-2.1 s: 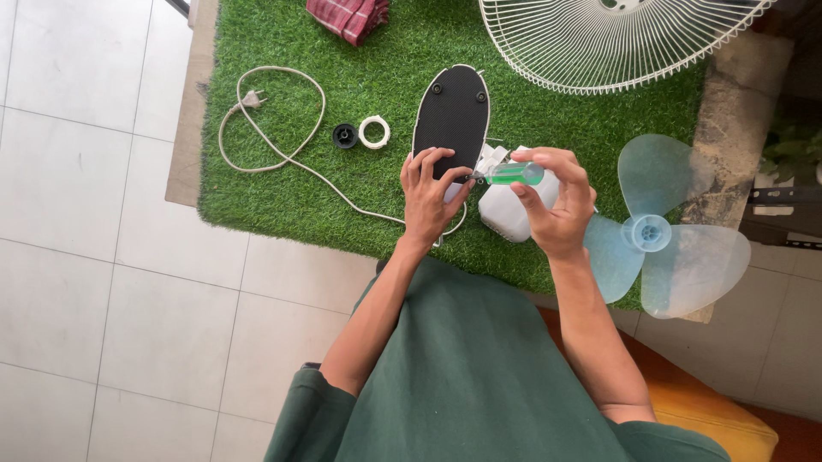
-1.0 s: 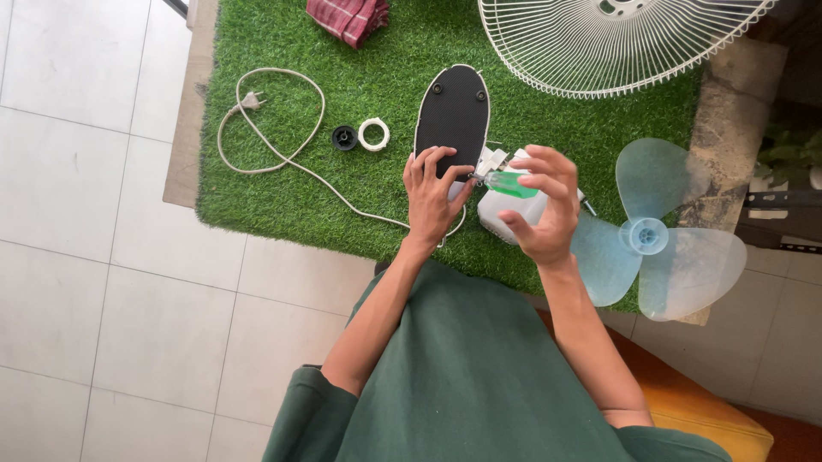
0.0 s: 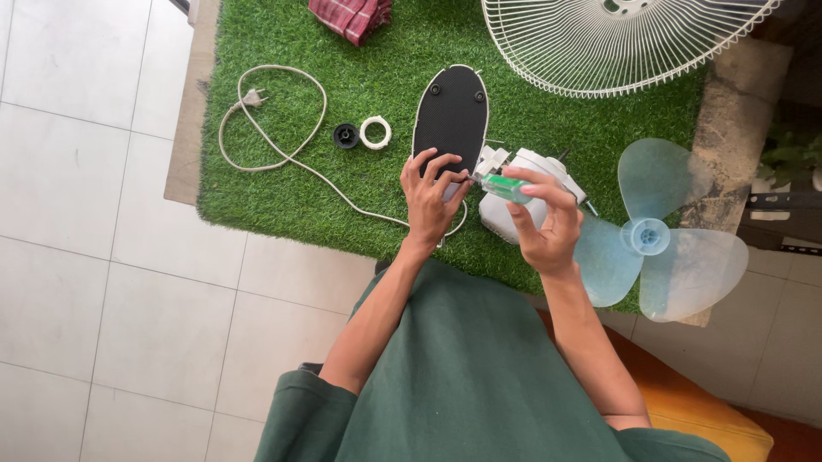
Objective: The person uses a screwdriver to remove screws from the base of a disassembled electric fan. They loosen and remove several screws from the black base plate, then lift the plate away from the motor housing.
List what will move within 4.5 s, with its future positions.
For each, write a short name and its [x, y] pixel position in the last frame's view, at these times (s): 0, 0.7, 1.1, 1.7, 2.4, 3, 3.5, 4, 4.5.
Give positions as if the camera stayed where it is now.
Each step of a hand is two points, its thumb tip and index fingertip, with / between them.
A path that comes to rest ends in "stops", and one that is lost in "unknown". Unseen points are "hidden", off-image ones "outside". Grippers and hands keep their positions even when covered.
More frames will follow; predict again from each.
green-handled screwdriver: [500, 186] [489, 191] [495, 187] [497, 186] [502, 188] [495, 187] [541, 195] [493, 216] [477, 214]
right hand: [505, 204]/[527, 186] [483, 207]/[503, 194] [500, 205]/[516, 189] [512, 205]/[526, 184] [502, 202]/[520, 186] [506, 207]/[527, 190] [571, 199]/[591, 172] [474, 215]/[484, 197] [452, 220]/[462, 188]

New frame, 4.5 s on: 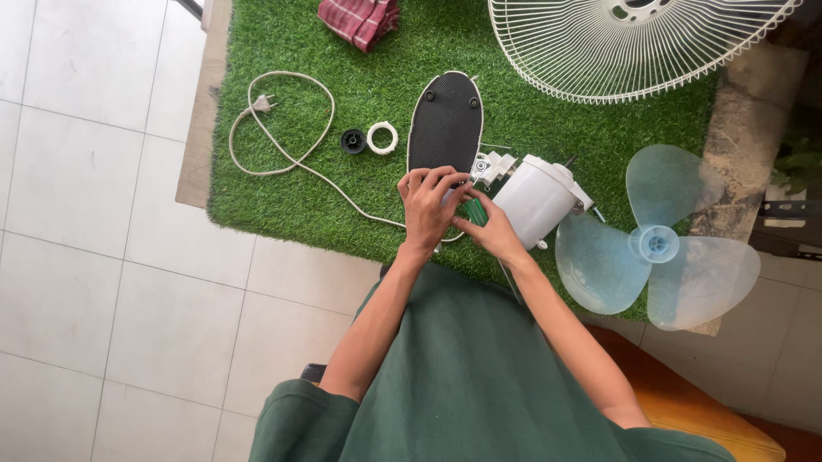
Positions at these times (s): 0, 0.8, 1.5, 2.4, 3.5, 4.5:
green-handled screwdriver: [479, 216] [471, 212] [477, 211] [476, 211] [479, 214] [499, 230]
fan body with black base plate and white motor: [443, 148] [438, 148] [447, 149] [448, 149] [450, 150] [492, 143]
left hand: [466, 188]/[464, 176] [471, 185]/[452, 179] [459, 192]/[466, 177] [465, 188]/[462, 178] [442, 171]/[427, 169] [413, 160]/[408, 158]
right hand: [454, 222]/[464, 190] [449, 211]/[457, 185] [452, 210]/[460, 188] [451, 209]/[459, 189] [456, 209]/[463, 188] [497, 199]/[500, 184]

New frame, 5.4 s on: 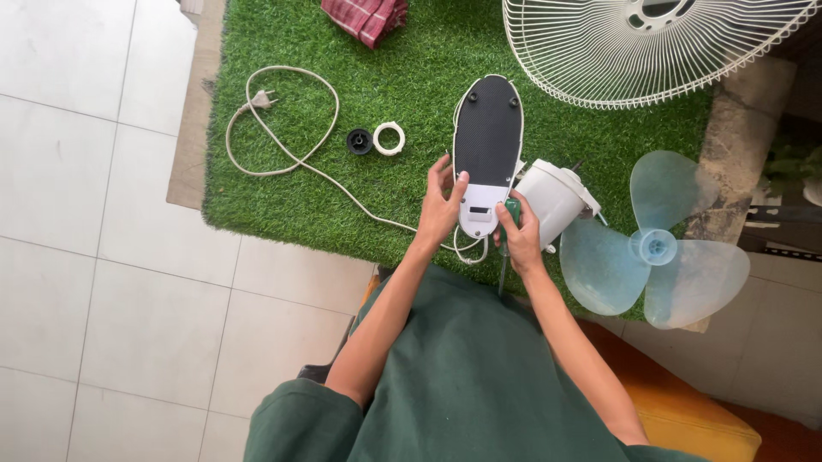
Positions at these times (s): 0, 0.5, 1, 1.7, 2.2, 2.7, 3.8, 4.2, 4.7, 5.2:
green-handled screwdriver: [510, 225] [518, 230] [565, 230] [583, 188] [563, 184] [558, 190] [560, 196] [544, 201] [551, 197] [544, 199]
fan body with black base plate and white motor: [487, 154] [497, 160] [489, 173] [499, 188] [503, 193] stops
left hand: [463, 176]/[447, 157] [485, 158]/[463, 132] [475, 171]/[466, 143] [486, 159]/[473, 143] [492, 160]/[483, 144] stops
right hand: [498, 206]/[501, 190] [503, 216]/[507, 196] [557, 226]/[585, 188] [594, 202]/[616, 180] [574, 207]/[596, 183] [564, 213]/[589, 191] [565, 222]/[593, 204] [534, 234]/[562, 213] [549, 221]/[580, 208] [535, 226]/[563, 210]

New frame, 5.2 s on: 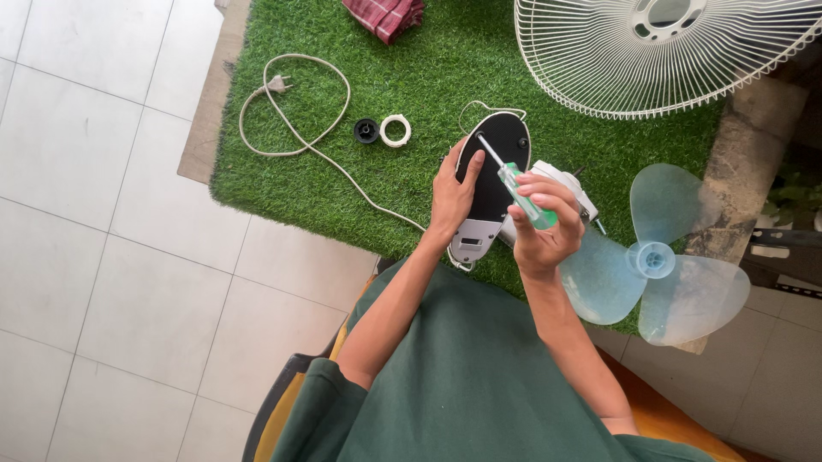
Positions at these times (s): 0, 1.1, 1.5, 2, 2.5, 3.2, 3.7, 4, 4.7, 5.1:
green-handled screwdriver: [516, 184] [524, 143] [525, 148] [524, 153] [530, 152] [525, 153] [505, 153] [503, 147] [510, 141] [508, 149]
right hand: [507, 210]/[534, 194] [543, 157]/[553, 136] [546, 163]/[557, 144] [543, 173]/[558, 158] [550, 170]/[569, 153] [544, 172]/[562, 156] [501, 176]/[523, 153] [500, 167]/[517, 144] [515, 168]/[533, 134] [516, 170]/[564, 136]

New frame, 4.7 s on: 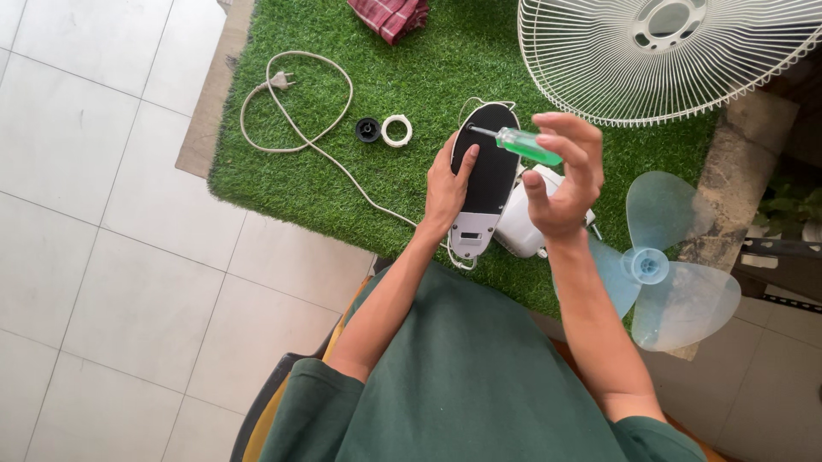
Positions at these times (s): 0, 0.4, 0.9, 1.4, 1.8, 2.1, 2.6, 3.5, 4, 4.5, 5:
green-handled screwdriver: [515, 141] [512, 149] [514, 145] [509, 157] [503, 153] [506, 153] [499, 151] [508, 155] [505, 172] [509, 175] [520, 175]
left hand: [475, 147]/[464, 131] [474, 148]/[464, 132] [478, 149]/[465, 133] [477, 151]/[474, 127] [470, 143]/[468, 125] [470, 142]/[467, 127] [474, 141]/[464, 125] [476, 141]/[465, 125] [481, 146]/[478, 128] stops
right hand: [519, 168]/[537, 135] [519, 170]/[568, 138] [536, 165]/[543, 145] [512, 182]/[540, 163] [508, 176]/[531, 156] [509, 185]/[536, 157] [501, 173]/[517, 154] [518, 184]/[543, 168] [494, 204]/[517, 198] [504, 219]/[530, 199] [530, 210]/[548, 199]

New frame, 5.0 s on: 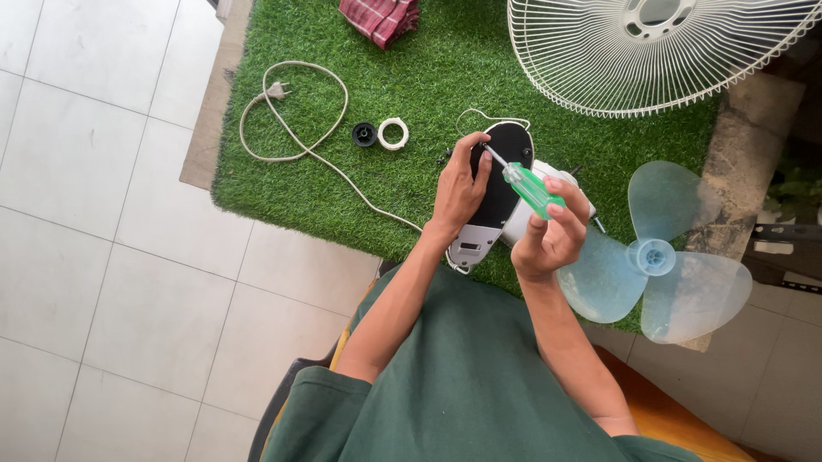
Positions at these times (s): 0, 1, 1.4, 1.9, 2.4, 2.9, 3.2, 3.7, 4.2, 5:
right hand: [534, 215]/[552, 204] [531, 221]/[550, 202] [525, 216]/[558, 209] [512, 215]/[530, 209] [517, 219]/[548, 208] [534, 213]/[549, 201] [521, 212]/[548, 209] [532, 211]/[546, 201] [538, 209]/[579, 197] [537, 205]/[556, 184]

